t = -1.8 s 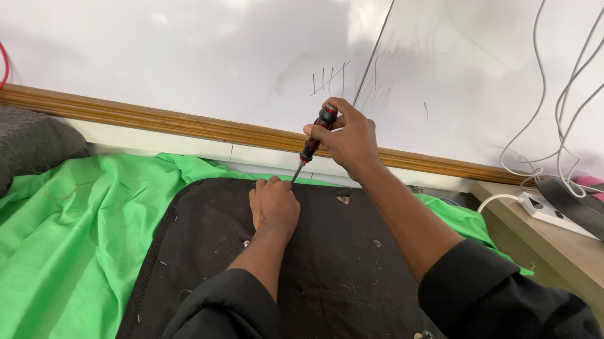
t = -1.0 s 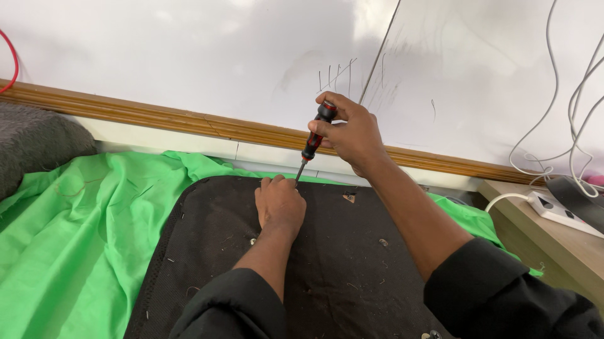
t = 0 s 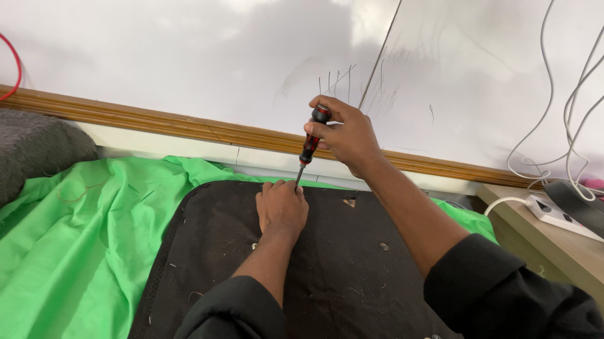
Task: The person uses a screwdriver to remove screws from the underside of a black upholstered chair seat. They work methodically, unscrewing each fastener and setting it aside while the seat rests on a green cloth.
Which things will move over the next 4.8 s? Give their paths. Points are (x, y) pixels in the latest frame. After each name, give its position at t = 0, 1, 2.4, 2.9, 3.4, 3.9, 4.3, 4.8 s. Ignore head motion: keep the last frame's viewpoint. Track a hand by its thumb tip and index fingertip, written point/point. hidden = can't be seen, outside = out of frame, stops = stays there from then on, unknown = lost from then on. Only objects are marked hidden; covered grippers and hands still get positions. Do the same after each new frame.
right hand: (309, 129)/(311, 109) (310, 131)/(319, 104) (325, 144)/(321, 110) (316, 140)/(326, 115) (320, 138)/(317, 111) (305, 136)/(316, 114) (317, 139)/(315, 102) (307, 139)/(317, 106)

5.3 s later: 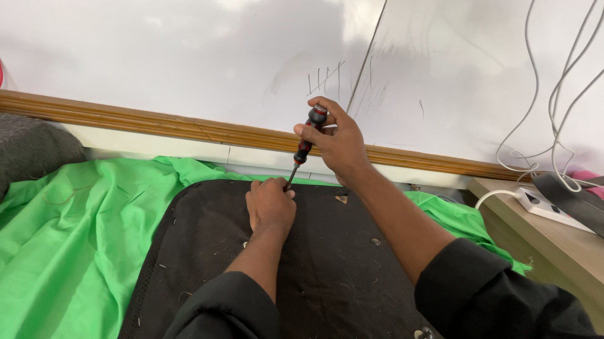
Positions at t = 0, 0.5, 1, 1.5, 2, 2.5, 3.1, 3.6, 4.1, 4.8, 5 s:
red and black screwdriver: (305, 147) (302, 146) (304, 146) (306, 149) (302, 144) (335, 168) (372, 207) (369, 206) (349, 209) stops
black upholstered chair seat: (293, 274) (293, 274) (293, 274) (293, 274) (293, 274) (293, 274) (297, 277) (298, 276) (274, 283) (256, 282) (254, 282)
left hand: (292, 191)/(289, 191) (291, 199)/(284, 191) (290, 199)/(286, 192) (288, 190)/(287, 193) (287, 189)/(287, 191) (288, 197)/(286, 194) (245, 198)/(203, 185) (223, 196)/(168, 210) (192, 190)/(138, 207) (307, 213)/(284, 194) (306, 215)/(294, 196)
right hand: (296, 128)/(308, 107) (304, 132)/(302, 103) (292, 133)/(314, 113) (304, 133)/(310, 118) (292, 133)/(305, 121) (342, 156)/(351, 163) (391, 202)/(401, 225) (389, 201)/(396, 224) (367, 204)/(379, 226) (363, 202)/(371, 219) (362, 203)/(381, 234)

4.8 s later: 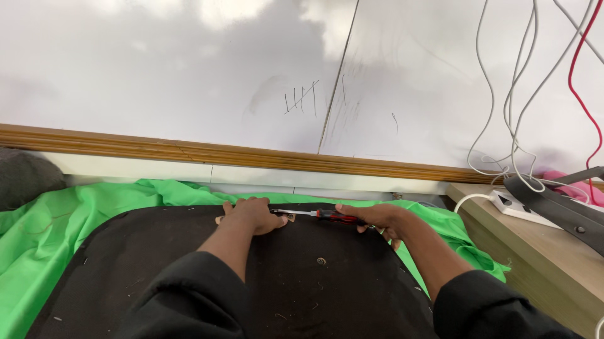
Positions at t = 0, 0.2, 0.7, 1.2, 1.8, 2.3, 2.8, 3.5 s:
red and black screwdriver: (325, 215) (326, 215) (317, 178) (309, 171) (300, 166) stops
black upholstered chair seat: (241, 291) (239, 291) (220, 288) stops
left hand: (287, 220)/(265, 204) (286, 222)/(275, 205) (278, 212)/(281, 206) stops
right hand: (339, 206)/(351, 221) (339, 206)/(361, 234) (325, 162)/(329, 165) (317, 156)/(323, 151) (303, 155)/(311, 135) (301, 156)/(307, 133) (303, 159)/(302, 133) (301, 146)/(304, 120)

